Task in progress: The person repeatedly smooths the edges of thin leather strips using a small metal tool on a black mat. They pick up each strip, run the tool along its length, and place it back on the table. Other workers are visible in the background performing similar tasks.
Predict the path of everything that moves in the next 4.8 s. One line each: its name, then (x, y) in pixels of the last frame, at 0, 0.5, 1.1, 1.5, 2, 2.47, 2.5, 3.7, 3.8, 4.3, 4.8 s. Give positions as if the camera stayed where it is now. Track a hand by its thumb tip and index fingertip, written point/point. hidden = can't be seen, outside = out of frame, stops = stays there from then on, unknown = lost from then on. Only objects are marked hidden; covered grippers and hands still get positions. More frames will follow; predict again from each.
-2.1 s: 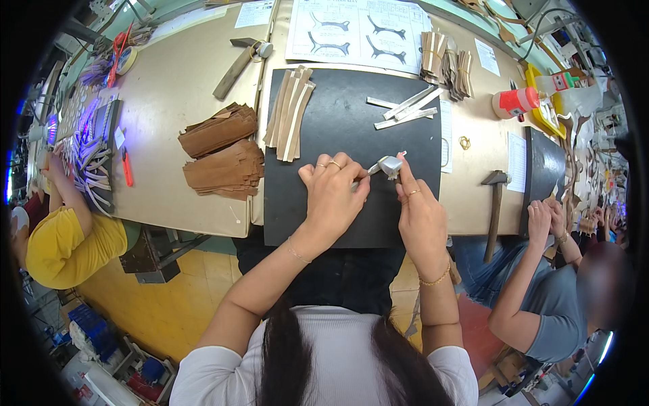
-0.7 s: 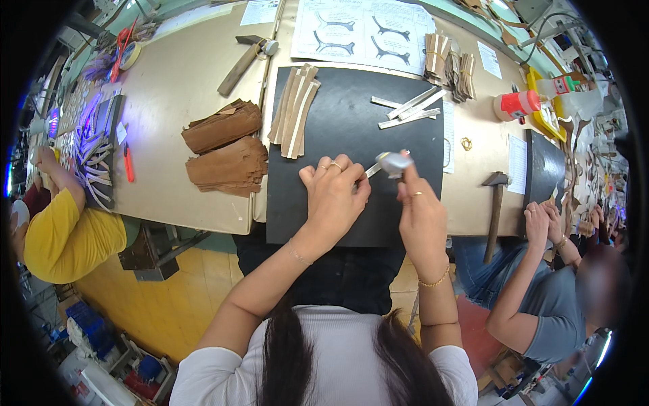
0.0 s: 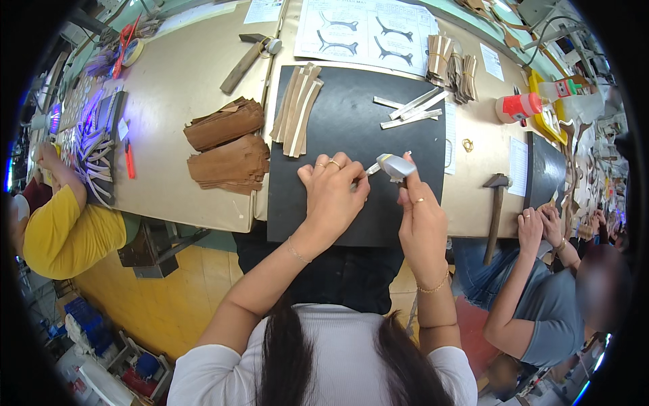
small metal-headed hammer with wooden handle: (396, 168) (379, 175) (373, 175) (375, 180) (383, 177) (375, 176) (375, 177) (370, 178) (386, 170) (372, 169) (362, 178)
thin folded cream leather strip: (369, 172) (364, 174) (360, 176) (359, 179) (360, 178) (362, 170) (362, 170) (356, 176) (359, 171) (356, 173) (372, 160)
left hand: (362, 180)/(360, 180) (360, 182)/(358, 177) (357, 184)/(355, 183) (356, 189)/(352, 183) (354, 188)/(350, 187) (356, 182)/(353, 179) (356, 182)/(353, 178) (349, 186)/(346, 186) stops
right hand: (397, 190)/(402, 155) (387, 196)/(387, 163) (383, 195)/(381, 158) (383, 200)/(381, 167) (385, 200)/(386, 164) (383, 196)/(383, 161) (382, 196)/(381, 162) (382, 199)/(377, 162) (388, 191)/(392, 154) (380, 191)/(379, 156) (372, 198)/(367, 165)

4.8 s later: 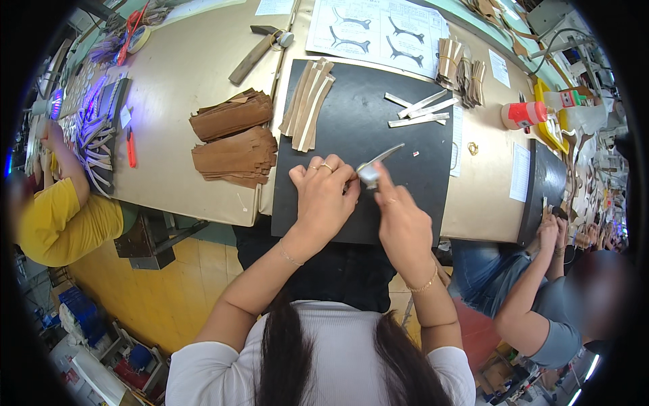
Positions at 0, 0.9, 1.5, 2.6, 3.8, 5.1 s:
small metal-headed hammer with wooden handle: (369, 176) (363, 178) (369, 175) (355, 187) (350, 187) (408, 179)
thin folded cream leather strip: (379, 158) (374, 161) (373, 162) (368, 165) (366, 158) (375, 208)
left hand: (353, 182)/(350, 181) (349, 186)/(343, 185) (344, 190)/(339, 188) (340, 195)/(336, 190) (332, 199)/(328, 192) (377, 212)/(379, 203)
right hand: (378, 196)/(376, 163) (373, 199)/(370, 165) (376, 198)/(376, 161) (366, 206)/(361, 173) (360, 209)/(353, 174) (389, 205)/(391, 184)

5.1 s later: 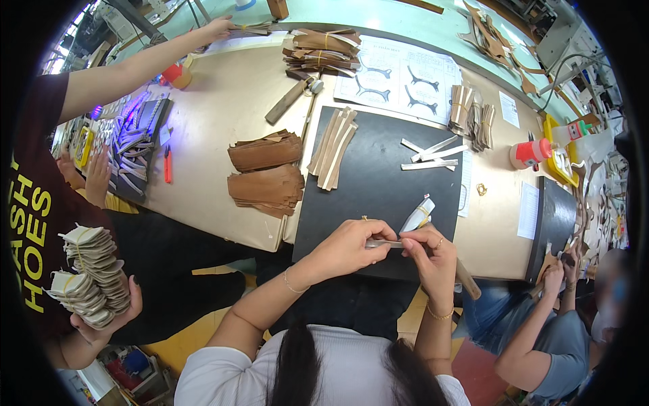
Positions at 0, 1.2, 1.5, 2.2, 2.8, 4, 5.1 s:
small metal-headed hammer with wooden handle: (418, 218) (417, 216) (421, 211) (456, 218) (442, 223) (434, 222) (436, 220)
thin folded cream leather strip: (387, 244) (393, 241) (373, 232) (416, 182) (435, 142) hidden (421, 127)
left hand: (389, 247)/(392, 240) (371, 257)/(370, 249) (353, 238)/(351, 229) (393, 185)/(389, 177) (423, 148)/(415, 129) (460, 150)/(463, 124) (363, 183)/(351, 179)
right hand: (400, 241)/(403, 222) (419, 219)/(415, 229) (405, 224)/(412, 229) (455, 232)/(453, 226) (443, 237)/(444, 228) stops

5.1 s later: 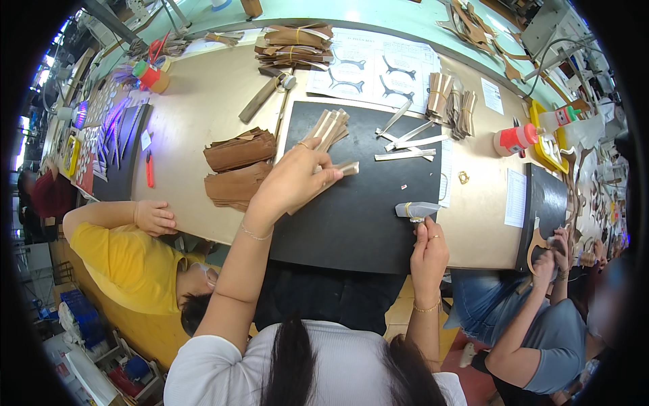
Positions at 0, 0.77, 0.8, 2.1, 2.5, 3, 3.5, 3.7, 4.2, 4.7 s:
small metal-headed hammer with wooden handle: (417, 211) (409, 207) (409, 207) (388, 225) (385, 224) (384, 225) (393, 235) (388, 232) (387, 227) (386, 224)
tan leather strip with cream stripe: (340, 171) (358, 239) (357, 244) (365, 228) stops
left hand: (338, 177)/(326, 174) (359, 236)/(355, 230) (357, 242)/(353, 235) (364, 234)/(370, 226) (363, 234)/(370, 226) (366, 240)/(371, 227) (369, 231)/(367, 222) (369, 229)/(366, 222) stops
right hand: (420, 225)/(421, 217) (412, 219)/(415, 209) (412, 220)/(415, 210) (392, 241)/(398, 217) (392, 242)/(396, 216) (389, 241)/(393, 220) (395, 250)/(401, 227) (391, 247)/(396, 224) (390, 242)/(395, 219) (389, 240)/(394, 218)

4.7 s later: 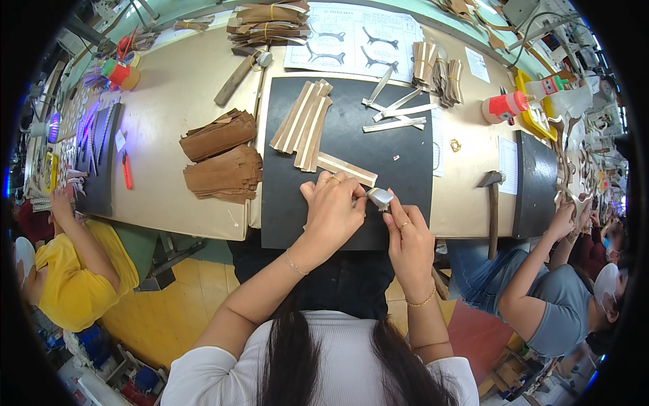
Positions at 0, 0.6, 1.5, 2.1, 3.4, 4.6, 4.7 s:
right hand: (385, 215)/(388, 191) (391, 218)/(396, 189) (380, 211)/(387, 190) (371, 211)/(381, 190) (372, 199)/(387, 198) stops

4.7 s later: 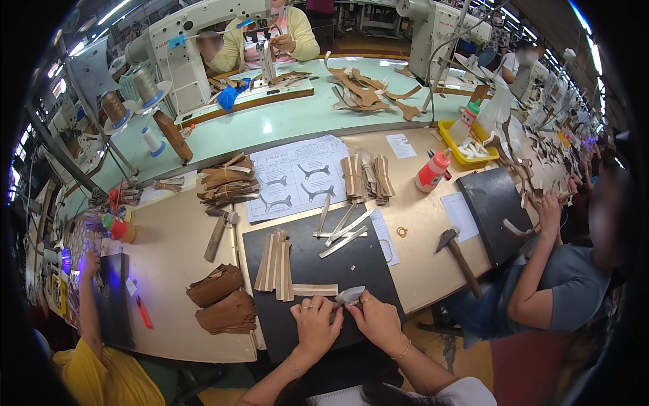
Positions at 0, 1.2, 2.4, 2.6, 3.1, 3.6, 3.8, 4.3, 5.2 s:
right hand: (348, 305)/(359, 298) (363, 308)/(360, 282) (360, 305)/(356, 280) stops

